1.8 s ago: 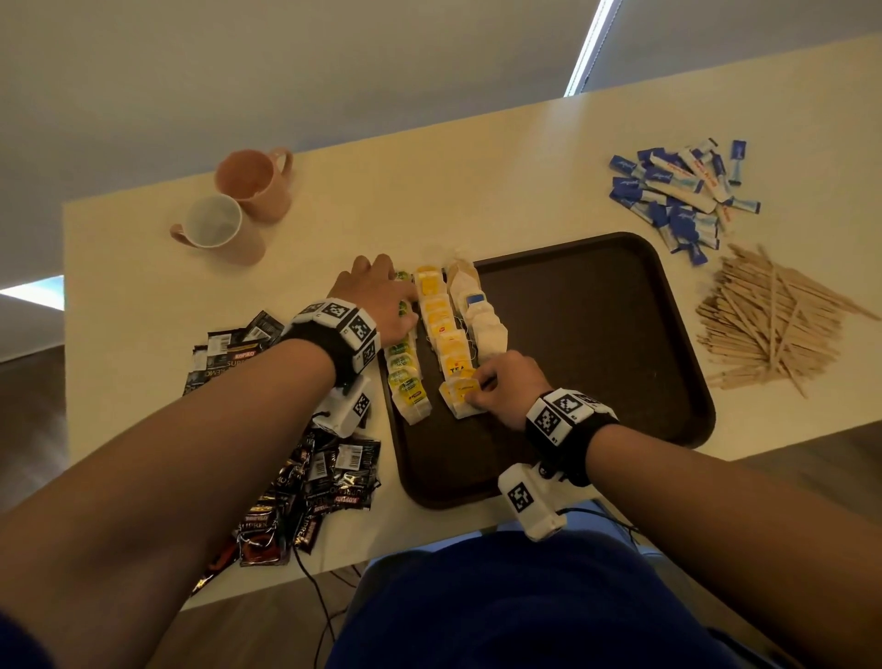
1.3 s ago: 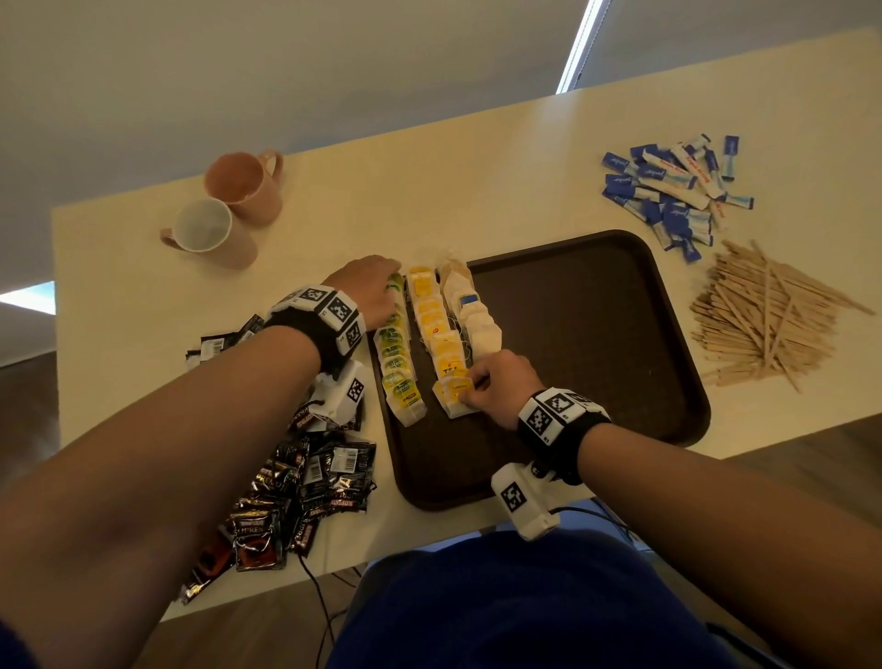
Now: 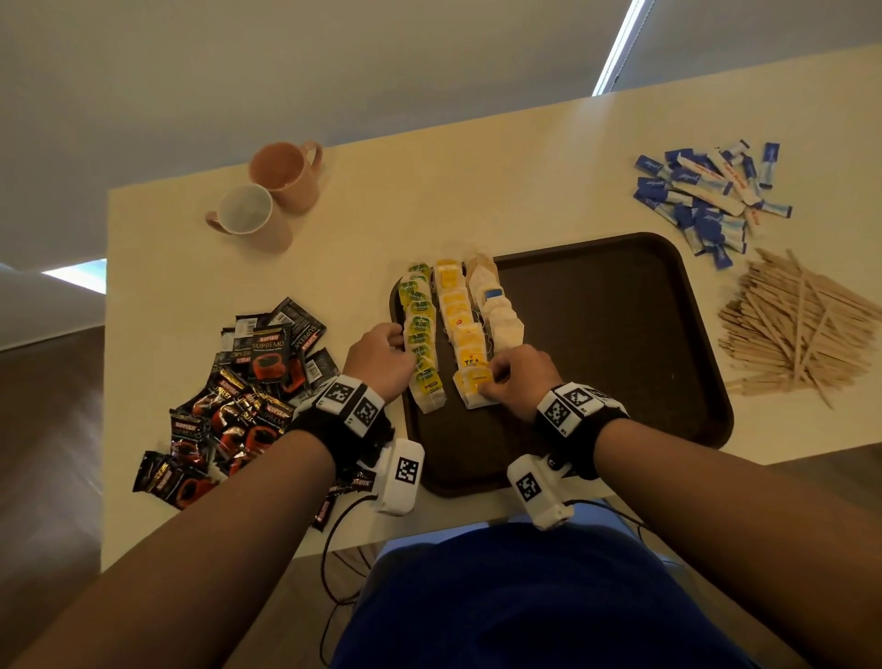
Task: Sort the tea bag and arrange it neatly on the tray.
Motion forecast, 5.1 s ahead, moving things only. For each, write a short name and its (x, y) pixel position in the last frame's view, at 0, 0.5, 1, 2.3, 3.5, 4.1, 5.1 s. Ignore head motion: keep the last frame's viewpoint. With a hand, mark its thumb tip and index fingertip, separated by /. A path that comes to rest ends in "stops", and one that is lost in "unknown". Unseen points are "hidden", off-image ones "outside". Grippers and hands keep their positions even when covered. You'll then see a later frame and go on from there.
yellow-tag tea bag: (474, 386) (474, 385) (474, 382) (457, 384) (470, 405) (468, 392) (464, 409)
left hand: (412, 348)/(401, 326) (414, 377)/(404, 367) (416, 364)/(406, 343) (441, 289)/(462, 275) (463, 405)/(454, 401) (457, 399)/(459, 390) (452, 413)/(463, 410)
right hand: (480, 384)/(485, 383) (478, 385)/(485, 385) (480, 382)/(491, 378) (464, 359)/(478, 324) (472, 407)/(473, 398) (472, 399)/(480, 396) (465, 302)/(456, 286)

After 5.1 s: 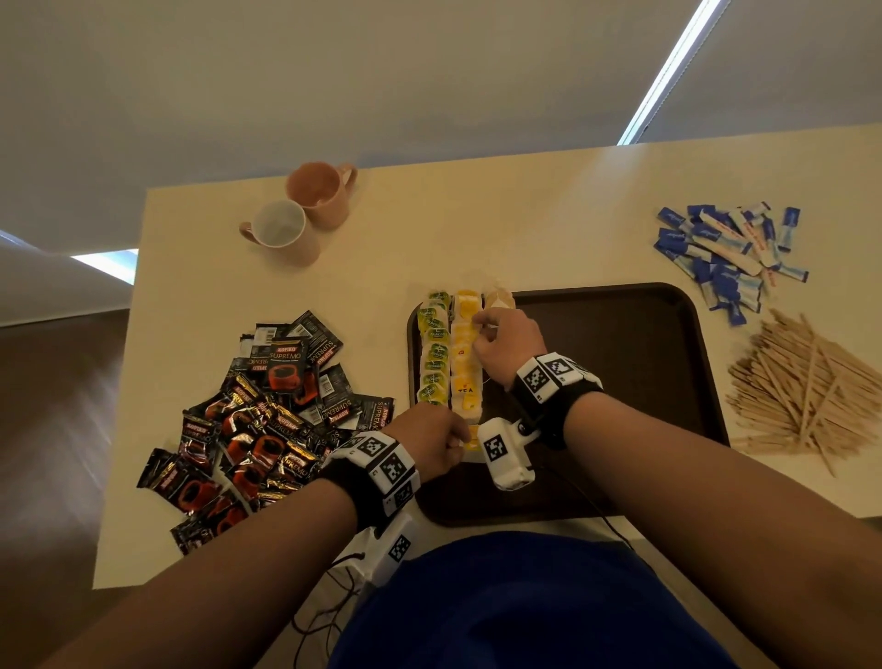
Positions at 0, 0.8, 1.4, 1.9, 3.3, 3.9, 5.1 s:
bunch of white tea bags with blue tag: (517, 357) (517, 357) (517, 357) (517, 357) (514, 360) (534, 363) (438, 448)
left hand: (459, 443)/(469, 440) (459, 437)/(471, 436) (461, 439)/(454, 424) (455, 432)/(454, 421) (473, 399)/(475, 396) (477, 385)/(481, 380) (427, 437)/(422, 432)
right hand: (482, 334)/(474, 317) (477, 313)/(463, 296) (485, 440)/(495, 428) (481, 426)/(477, 421) (506, 369)/(515, 344) (527, 364)/(545, 362) (447, 452)/(453, 439)

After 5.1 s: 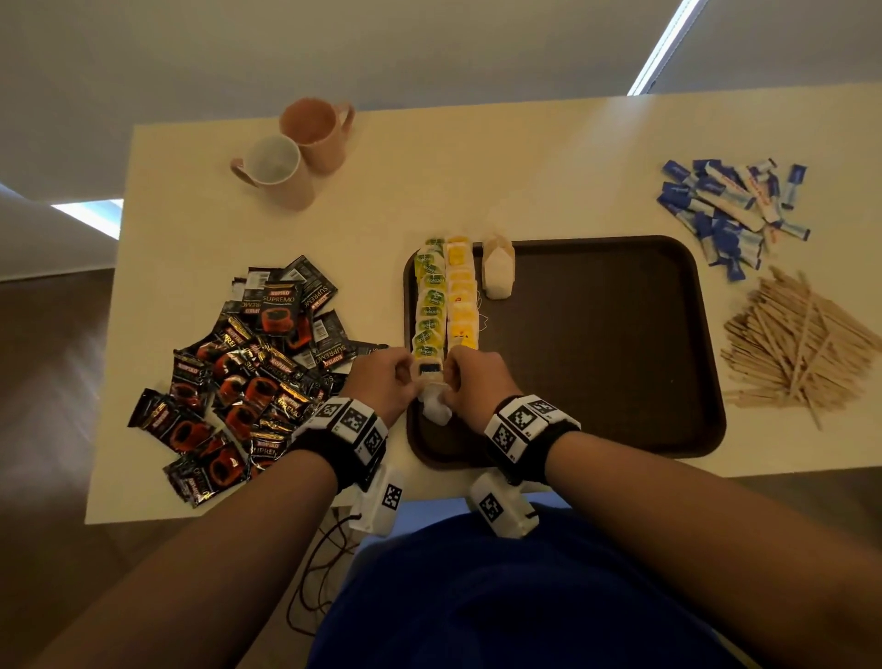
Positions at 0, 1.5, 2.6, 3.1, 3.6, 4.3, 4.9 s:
bunch of beige tea bags: (499, 268) (499, 268) (511, 282) (473, 408) (463, 407) (464, 414) (464, 415)
left hand: (421, 381)/(417, 377) (430, 398)/(412, 395) (425, 373)/(419, 378) (419, 385)/(410, 387) (421, 397)/(417, 382) (468, 410)/(454, 389) (461, 401)/(449, 391)
right hand: (442, 396)/(448, 382) (465, 350)/(475, 363) (509, 287)/(514, 282) (471, 417)/(477, 410) (474, 418)/(480, 408) (477, 419)/(481, 412) (465, 425)/(485, 428)

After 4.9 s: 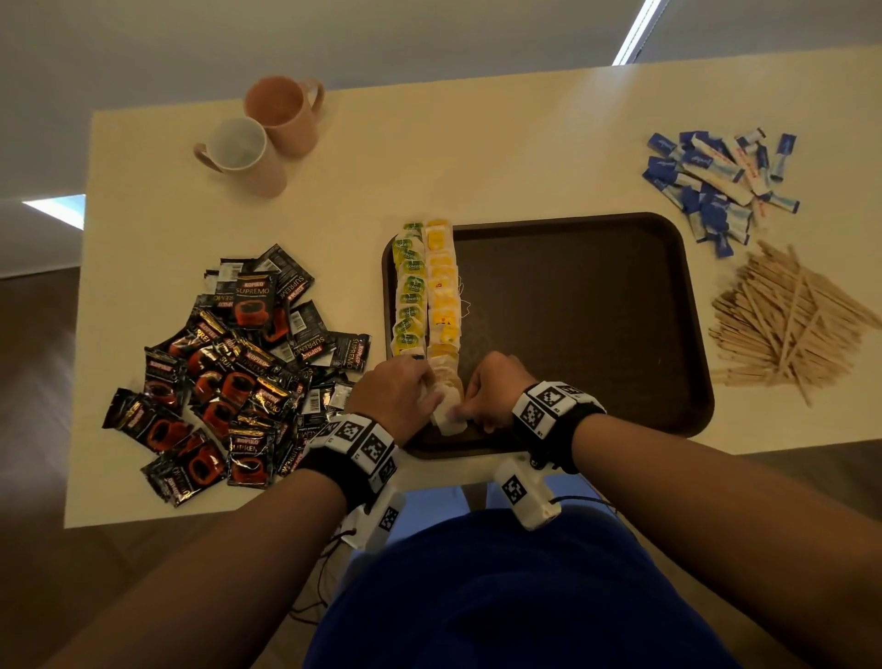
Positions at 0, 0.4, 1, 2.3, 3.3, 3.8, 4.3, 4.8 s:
left hand: (444, 389)/(432, 379) (440, 383)/(434, 381) (452, 422)/(441, 397) (417, 349)/(389, 317) (403, 255)/(396, 264) (401, 230)/(404, 247) (396, 232)/(396, 245) (330, 331)/(330, 318)
right hand: (449, 414)/(470, 416) (462, 415)/(472, 415) (449, 420)/(455, 412) (484, 354)/(471, 344) (453, 295)/(439, 266) (455, 270)/(446, 242) (454, 259)/(449, 229) (443, 286)/(442, 300)

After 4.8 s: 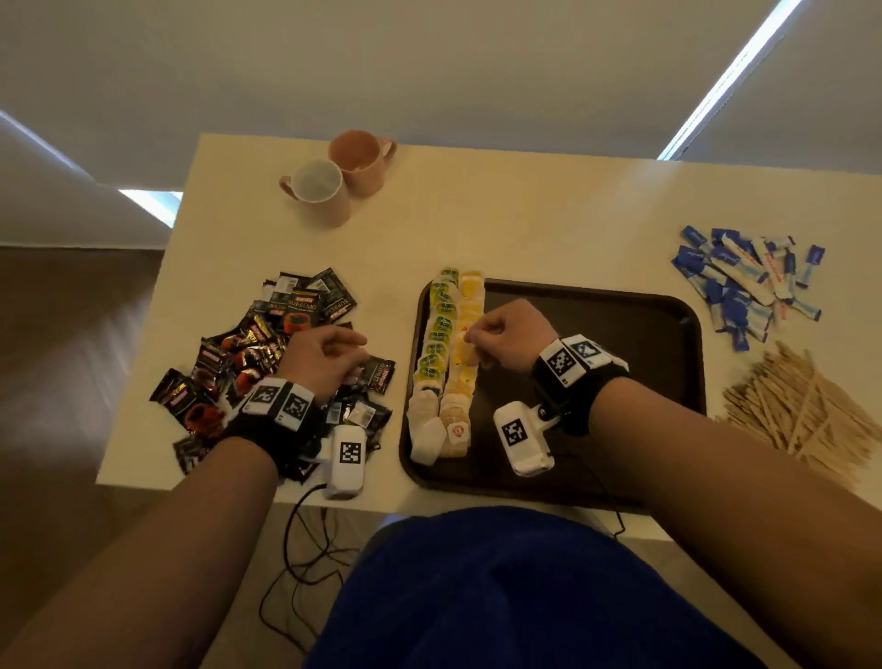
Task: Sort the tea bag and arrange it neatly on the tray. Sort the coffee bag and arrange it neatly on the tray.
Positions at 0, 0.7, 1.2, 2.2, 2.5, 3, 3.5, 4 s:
stack of black coffee sachets: hidden (248, 356) (269, 345) (221, 260) (258, 247) (366, 282) (446, 281) (463, 288)
left hand: (363, 354)/(365, 343) (262, 371)/(211, 308) (279, 365)/(253, 322) (228, 276)/(211, 261) (279, 270)/(275, 254) (404, 297)/(402, 275) (487, 281)/(475, 272) (490, 278)/(499, 284)
right hand: (470, 332)/(467, 344) (332, 347)/(336, 361) (293, 398)/(318, 369) (310, 307)/(336, 314) (287, 254)/(298, 253) (401, 296)/(399, 295) (444, 309)/(468, 270) (457, 361)/(462, 210)

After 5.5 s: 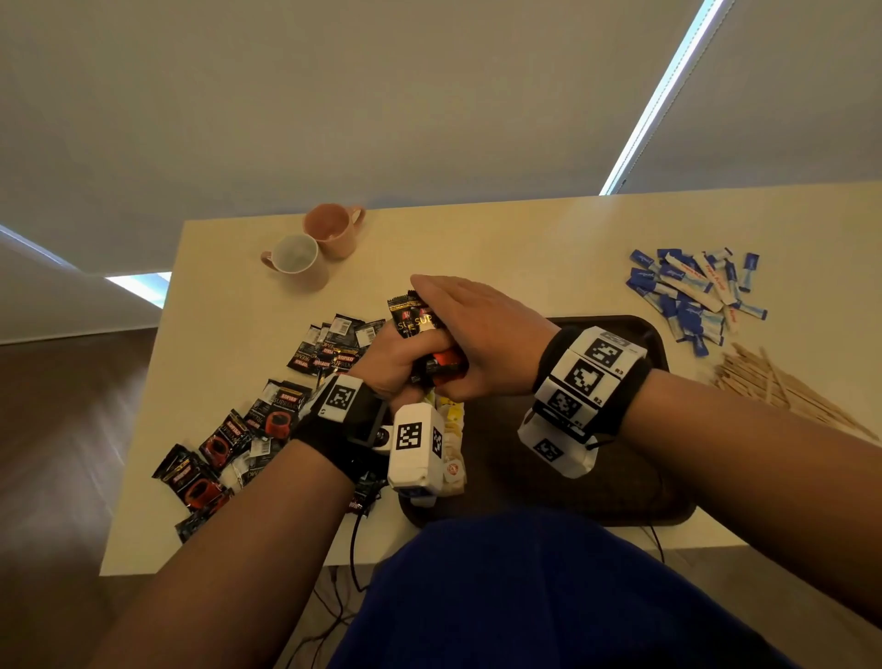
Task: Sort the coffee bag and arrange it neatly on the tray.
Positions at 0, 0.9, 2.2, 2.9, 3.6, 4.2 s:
black coffee sachet with red cup: hidden (438, 332) (420, 339) (446, 333) (491, 327) (476, 325)
left hand: (456, 335)/(458, 322) (464, 337)/(456, 308) (432, 326)/(438, 309) (441, 339)/(442, 324) (433, 342)/(427, 328) (426, 345)/(426, 334)
right hand: (434, 387)/(417, 276) (434, 381)/(421, 276) (422, 393)/(401, 272) (450, 332)/(458, 325) (504, 326)/(507, 323) (490, 323)/(493, 328)

